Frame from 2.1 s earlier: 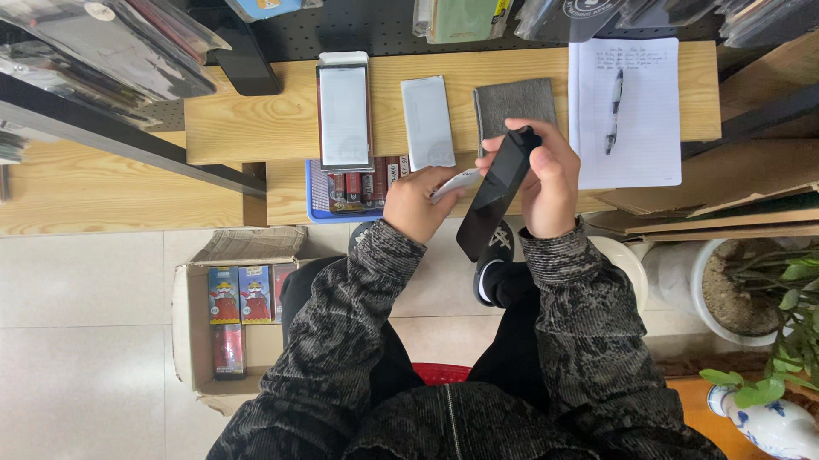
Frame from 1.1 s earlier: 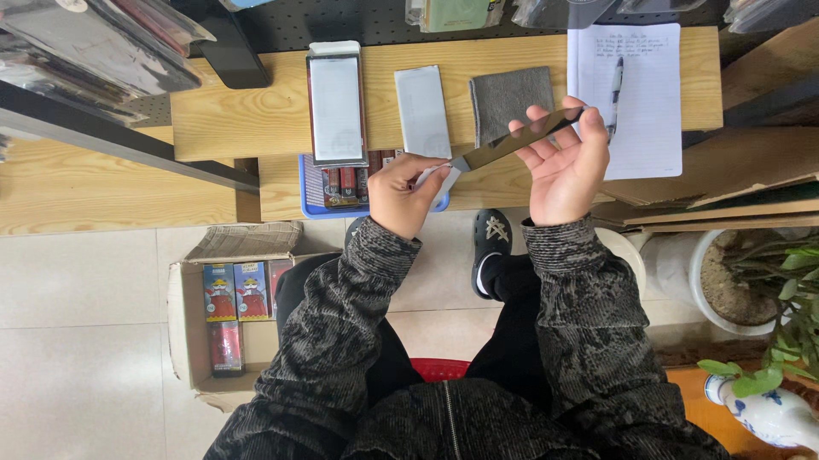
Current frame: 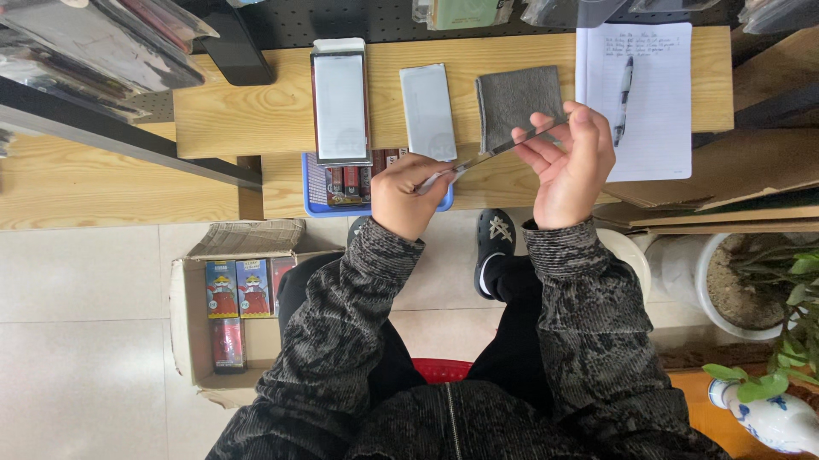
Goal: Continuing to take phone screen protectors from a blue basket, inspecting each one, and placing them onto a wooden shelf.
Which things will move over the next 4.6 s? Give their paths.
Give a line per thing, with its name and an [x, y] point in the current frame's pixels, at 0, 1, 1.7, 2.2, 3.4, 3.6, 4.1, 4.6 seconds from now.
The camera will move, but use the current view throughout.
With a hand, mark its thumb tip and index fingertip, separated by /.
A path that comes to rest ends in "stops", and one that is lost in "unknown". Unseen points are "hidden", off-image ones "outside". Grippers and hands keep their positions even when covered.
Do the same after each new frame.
white paper sleeve: [435, 181] [436, 202] [449, 194] [434, 182] [466, 185] [462, 187] [447, 179] [404, 135]
left hand: [447, 178]/[453, 168] [450, 161]/[447, 165] [466, 183]/[459, 174] [441, 159]/[435, 158] [457, 179]/[447, 188] [456, 181]/[446, 189] [436, 169]/[432, 173] [434, 174]/[389, 131]
right hand: [584, 112]/[570, 113] [448, 189]/[449, 146] [466, 178]/[465, 143] [433, 201]/[435, 191] [498, 144]/[484, 156] [497, 148]/[488, 144] [502, 128]/[494, 139] [417, 201]/[417, 209]

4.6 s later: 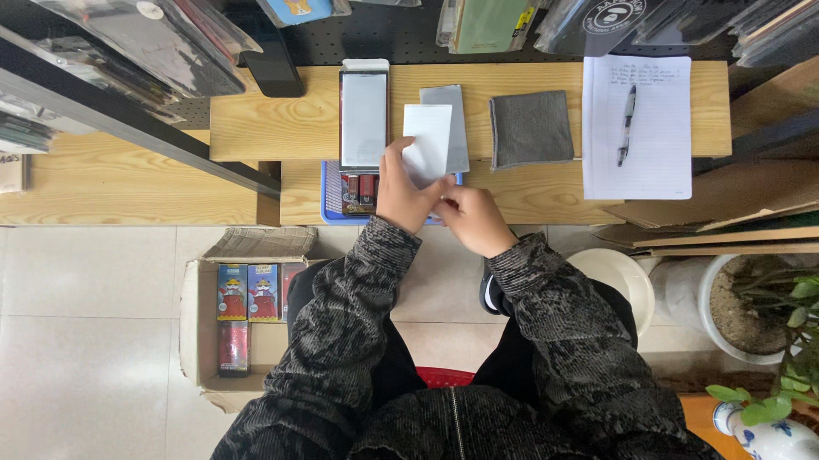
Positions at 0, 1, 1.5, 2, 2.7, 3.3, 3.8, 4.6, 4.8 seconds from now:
white paper sleeve: [426, 146] [367, 104] [364, 104] [360, 103] [361, 109] [359, 120] stops
white paper sleeve: [450, 123] [450, 123] [450, 123] [450, 123] [445, 131] [456, 137] [429, 195] [456, 220] [481, 248]
black glass screen protector: hidden hidden hidden hidden hidden hidden hidden [464, 148] [499, 177]
left hand: [451, 184]/[412, 143] [389, 139]/[354, 122] [388, 140]/[355, 121] [387, 136]/[350, 122] [384, 142]/[351, 126] [406, 136]/[388, 121] [378, 157]/[468, 156] [421, 172]/[503, 204] [452, 199]/[531, 224]

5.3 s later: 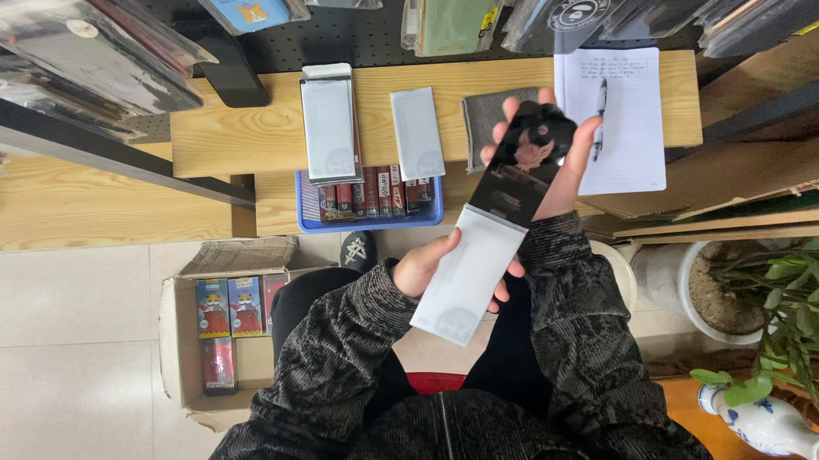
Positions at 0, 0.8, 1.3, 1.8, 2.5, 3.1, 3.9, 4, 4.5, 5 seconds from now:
white paper sleeve: [467, 275] [438, 293] [400, 233] [402, 226] [373, 192] [361, 183] [384, 197] [364, 187] [380, 199] [394, 211]
black glass screen protector: [521, 166] [447, 231] [419, 220] [421, 217] [399, 206] [390, 202] [408, 210] [393, 198] [422, 220] [422, 217]
left hand: [456, 230]/[520, 263] [422, 200]/[482, 207] [387, 185]/[448, 186] [393, 181]/[447, 184] [360, 167]/[420, 161] [347, 163]/[417, 163] [375, 171]/[426, 168] [354, 164]/[416, 163] [389, 175]/[440, 176] [390, 183]/[442, 181]
right hand: [592, 131]/[540, 97] [491, 173]/[447, 160] [483, 161]/[487, 184] [452, 206]/[460, 150] [408, 277]/[385, 222] [405, 305]/[373, 259] [423, 284]/[397, 228] [400, 313]/[371, 264] [432, 260]/[403, 214] [442, 263]/[416, 201]

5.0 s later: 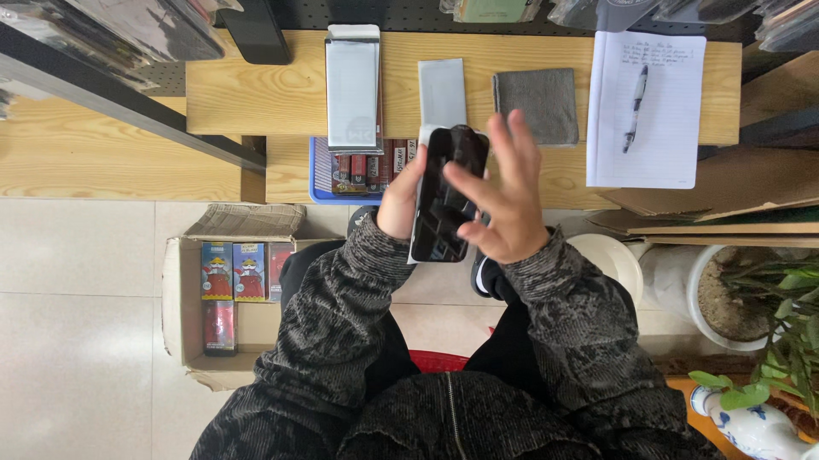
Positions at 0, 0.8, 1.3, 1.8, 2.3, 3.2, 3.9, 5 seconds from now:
white paper sleeve: [421, 185] [440, 154] [450, 160] [417, 190] [393, 178] [374, 171] [386, 181] [421, 177]
black glass screen protector: [448, 194] [456, 201] [464, 209] [448, 192] [418, 163] [387, 141] [380, 144] [443, 182]
left hand: [418, 156]/[473, 158] [429, 153]/[471, 160] [447, 174]/[496, 178] [419, 154]/[481, 158] [384, 130]/[436, 124] [335, 116]/[358, 81] [325, 117]/[355, 79] [432, 150]/[439, 104]
right hand: [467, 243]/[447, 176] [458, 236]/[437, 178] [477, 218]/[468, 147] [500, 200]/[488, 130] [461, 228]/[446, 157] [432, 273]/[411, 212] [451, 246]/[441, 188] [457, 242]/[434, 192]

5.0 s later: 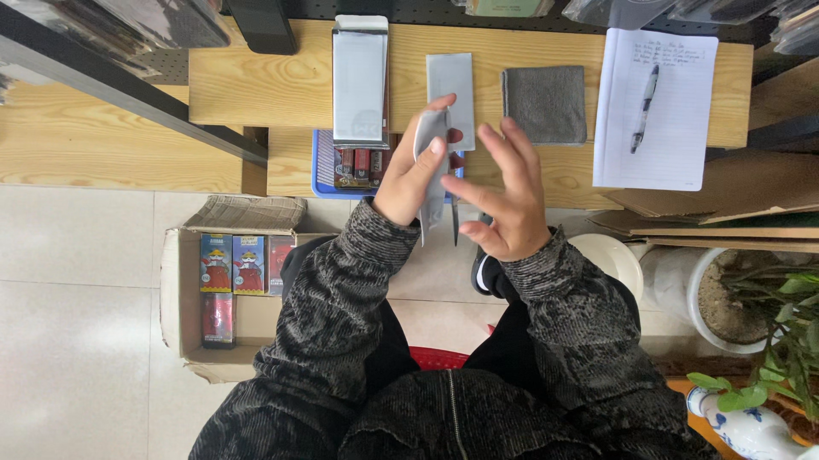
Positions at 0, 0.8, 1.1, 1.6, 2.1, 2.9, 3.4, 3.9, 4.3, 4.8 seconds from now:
white paper sleeve: [430, 172] [460, 157] [431, 148] [437, 149] [437, 145] [436, 142] [434, 141] [437, 144] [467, 158] [433, 197]
black glass screen protector: [452, 179] [471, 183] [518, 175] [519, 182] [510, 181] [507, 182] [508, 181] [521, 169] [487, 162] [439, 157]
left hand: [442, 145]/[450, 99] [502, 205]/[466, 106] [463, 164]/[437, 105] [467, 166]/[448, 112] [464, 158]/[447, 114] [463, 151]/[444, 114] [464, 152]/[442, 111] [469, 159]/[442, 110] [504, 198]/[478, 116] [403, 152]/[464, 140]
right hand: [465, 240]/[442, 188] [484, 178]/[501, 115] [567, 141]/[528, 100] [575, 147]/[520, 113] [565, 149]/[508, 119] [562, 147]/[511, 114] [556, 157]/[520, 113] [580, 132]/[544, 91] [500, 172]/[527, 104] [485, 155]/[475, 150]

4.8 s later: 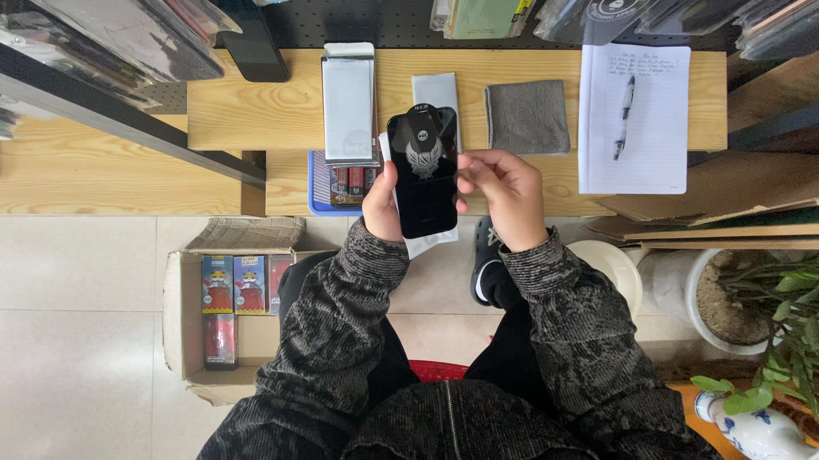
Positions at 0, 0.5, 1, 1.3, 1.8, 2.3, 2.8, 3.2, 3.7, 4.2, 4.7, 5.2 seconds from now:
white paper sleeve: [420, 211] [417, 212] [416, 215] [417, 217] [412, 197] [447, 168] [456, 182] [454, 184] [454, 188] [452, 221] [443, 199] [435, 195]
black glass screen protector: [424, 172] [421, 171] [422, 175] [425, 179] [437, 175] [500, 175] [496, 195] [498, 197] [496, 199] [525, 170] [500, 199] [474, 212]
left hand: [389, 170]/[447, 156] [380, 165]/[452, 155] [378, 165]/[453, 164] [383, 167]/[453, 166] [417, 168]/[456, 152] [450, 172]/[464, 151] [463, 190]/[464, 188] [461, 192]/[456, 190] [460, 195]/[456, 197] [454, 187]/[460, 168] [447, 170]/[440, 152] [441, 165]/[436, 165]
right hand: [467, 169]/[458, 165] [473, 184]/[470, 160] [473, 195]/[463, 160] [465, 197]/[456, 162] [486, 181]/[479, 151] [536, 152]/[526, 113] [537, 175]/[519, 131] [533, 178]/[514, 132] [527, 178]/[509, 135] [575, 143]/[554, 115] [548, 153]/[504, 141] [510, 176]/[485, 147]

